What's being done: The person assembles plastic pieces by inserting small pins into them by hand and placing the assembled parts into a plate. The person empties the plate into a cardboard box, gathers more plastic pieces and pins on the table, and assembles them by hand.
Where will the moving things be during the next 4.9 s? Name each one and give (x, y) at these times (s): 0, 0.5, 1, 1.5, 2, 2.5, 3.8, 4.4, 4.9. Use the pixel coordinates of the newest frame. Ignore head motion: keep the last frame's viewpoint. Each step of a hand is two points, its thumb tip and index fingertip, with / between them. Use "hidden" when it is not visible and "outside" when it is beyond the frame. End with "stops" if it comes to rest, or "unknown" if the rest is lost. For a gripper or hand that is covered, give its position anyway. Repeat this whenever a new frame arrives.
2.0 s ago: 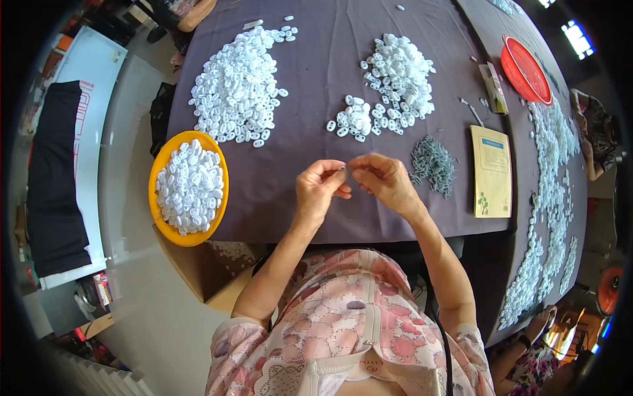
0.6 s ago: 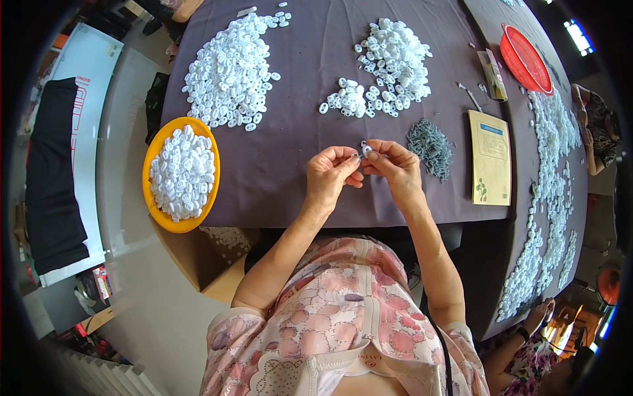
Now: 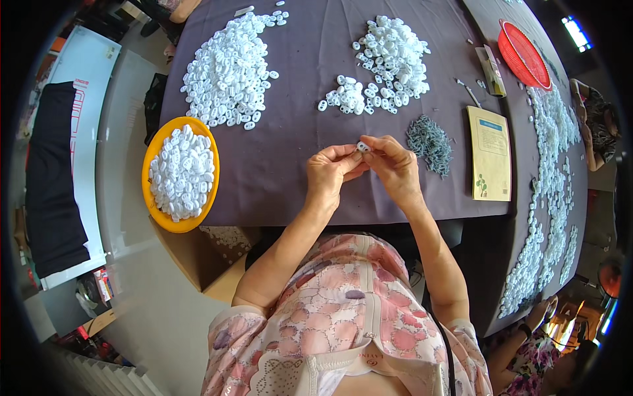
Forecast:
white oval plastic piece: (359, 151) (367, 153) (369, 161) (365, 165) (364, 165) (364, 164) (362, 163) (363, 166) (286, 157)
white oval plastic piece: (363, 147) (372, 152) (373, 162) (368, 165) (366, 165) (366, 164) (364, 163) (365, 165) (288, 156)
left hand: (357, 151)/(359, 148) (364, 152)/(367, 152) (364, 154)/(371, 157) (359, 157)/(363, 162) (358, 159)/(361, 164) (357, 157)/(361, 162) (357, 157)/(359, 162) (358, 159)/(361, 162) (277, 155)/(284, 156)
right hand: (366, 157)/(363, 142) (373, 163)/(369, 142) (368, 169)/(367, 150) (367, 170)/(365, 155) (366, 170)/(365, 157) (367, 167)/(365, 155) (364, 168)/(365, 157) (370, 172)/(372, 157) (396, 152)/(395, 148)

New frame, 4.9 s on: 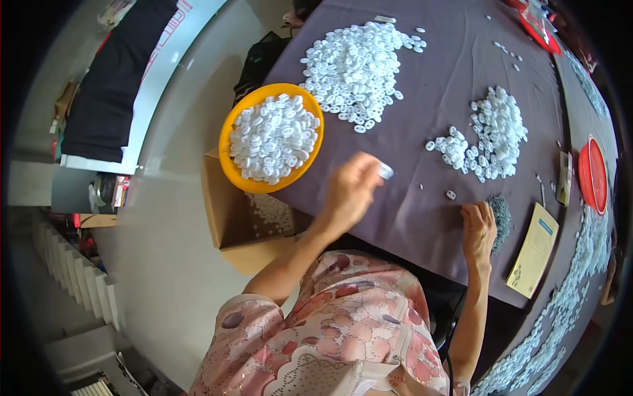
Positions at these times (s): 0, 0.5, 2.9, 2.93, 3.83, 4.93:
white oval plastic piece: (450, 194) (450, 194) (440, 210) (441, 209) (404, 183) (443, 206)
white oval plastic piece: (430, 146) (430, 146) (430, 146) (430, 146) hidden (464, 217)
small gray pin: hidden hidden hidden hidden (408, 180) (449, 206)
left hand: (378, 166)/(381, 170) (336, 137)/(331, 132) (443, 207)/(444, 209) (443, 207)/(444, 208) (401, 180)/(403, 179) (443, 204)/(442, 204)
right hand: (467, 211)/(468, 208) (471, 214)/(472, 211) (445, 214)/(448, 210) (444, 214)/(448, 209) (423, 157)/(430, 156) (465, 218)/(466, 217)

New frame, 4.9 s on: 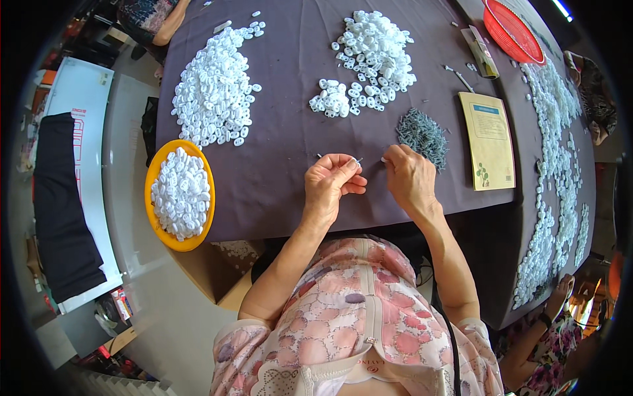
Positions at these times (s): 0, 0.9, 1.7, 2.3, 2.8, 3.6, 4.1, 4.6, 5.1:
white oval plastic piece: (384, 159) (365, 155) (362, 153) (364, 157) (365, 166) (364, 167) (364, 171) stops
right hand: (389, 158)/(389, 156) (370, 159)/(369, 151) (366, 166)/(364, 149) (363, 168)/(361, 149) (361, 174)/(360, 156) (360, 173)/(358, 157) (359, 176)/(361, 161) (359, 175)/(360, 164) (398, 151)/(397, 137)

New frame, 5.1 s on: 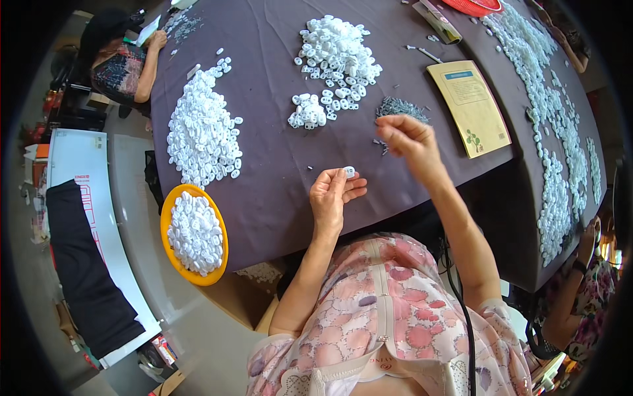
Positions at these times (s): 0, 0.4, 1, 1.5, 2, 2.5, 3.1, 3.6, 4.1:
white oval plastic piece: (348, 172) (303, 182) hidden hidden hidden hidden hidden hidden hidden
white oval plastic piece: (349, 172) (304, 182) hidden hidden hidden hidden hidden hidden hidden
white oval plastic piece: hidden hidden hidden hidden hidden (322, 124) (360, 151) (355, 168) (354, 167)
left hand: (342, 169)/(349, 171) (297, 181)/(305, 180) (184, 226)/(189, 227) (246, 173)/(244, 171) (327, 123)/(323, 114) (324, 131)/(322, 125) (358, 153)/(360, 149) (333, 136)/(330, 131) (339, 119)/(334, 119)
right hand: (380, 143)/(377, 130) (382, 149)/(380, 149) (386, 148)/(387, 144) (377, 155)/(373, 151) (430, 118)/(427, 114) (404, 131)/(402, 128) (368, 147)/(367, 146) (365, 164)/(360, 161) (418, 123)/(416, 121)

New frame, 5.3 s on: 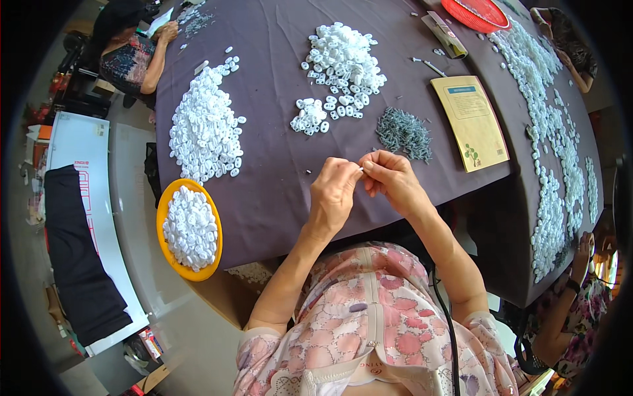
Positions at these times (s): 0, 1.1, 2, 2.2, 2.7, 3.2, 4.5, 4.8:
white oval plastic piece: (352, 174) (352, 174) (352, 174) (352, 174) (353, 174) (363, 166) (362, 172) (359, 172)
white oval plastic piece: (360, 169) (352, 170) (349, 180) (349, 192) (337, 186) (349, 174) stops
small gray pin: hidden hidden hidden (353, 191) (341, 181) (354, 169) hidden hidden
left hand: (358, 172)/(358, 167) (351, 171)/(355, 172) (347, 181)/(352, 181) (348, 192)/(354, 191) (333, 184)/(337, 185) (344, 173)/(347, 173) (353, 176)/(356, 177) (350, 175)/(353, 177)
right hand: (365, 162)/(362, 164) (359, 170)/(360, 163) (357, 181)/(357, 180) (359, 191)/(359, 192) (361, 177)/(355, 167) (364, 167)/(359, 163) stops

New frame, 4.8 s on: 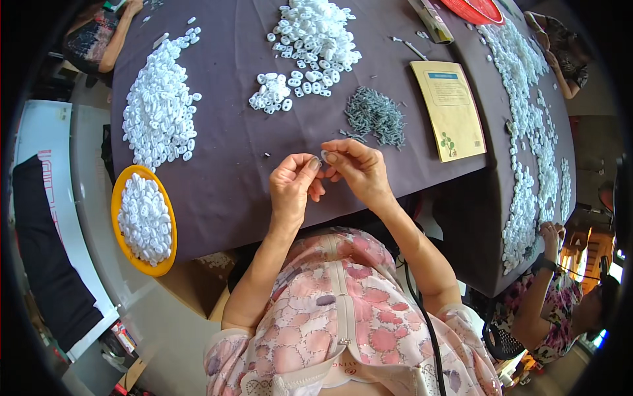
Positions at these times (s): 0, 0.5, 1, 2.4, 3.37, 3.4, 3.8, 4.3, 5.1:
white oval plastic piece: (325, 156) (326, 155) (328, 159) (327, 155) (334, 151) (334, 152) (340, 153) (336, 159) (327, 165)
white oval plastic piece: (318, 161) (319, 163) (320, 162) (323, 158) (331, 155) (331, 156) (337, 153) (333, 159) (324, 165)
left hand: (315, 159)/(318, 161) (317, 160)/(319, 162) (321, 160)/(322, 164) (321, 158)/(324, 157) (328, 155)/(331, 155) (328, 155)/(331, 155) (330, 148)/(336, 151) (325, 151)/(333, 153) (317, 159)/(325, 164)
right hand: (330, 155)/(324, 147) (331, 155)/(325, 147) (333, 158)/(327, 150) (332, 162)/(327, 148) (342, 158)/(332, 144) (343, 158)/(332, 143) (345, 158)/(333, 144) (332, 168)/(329, 147) (325, 173)/(323, 158)

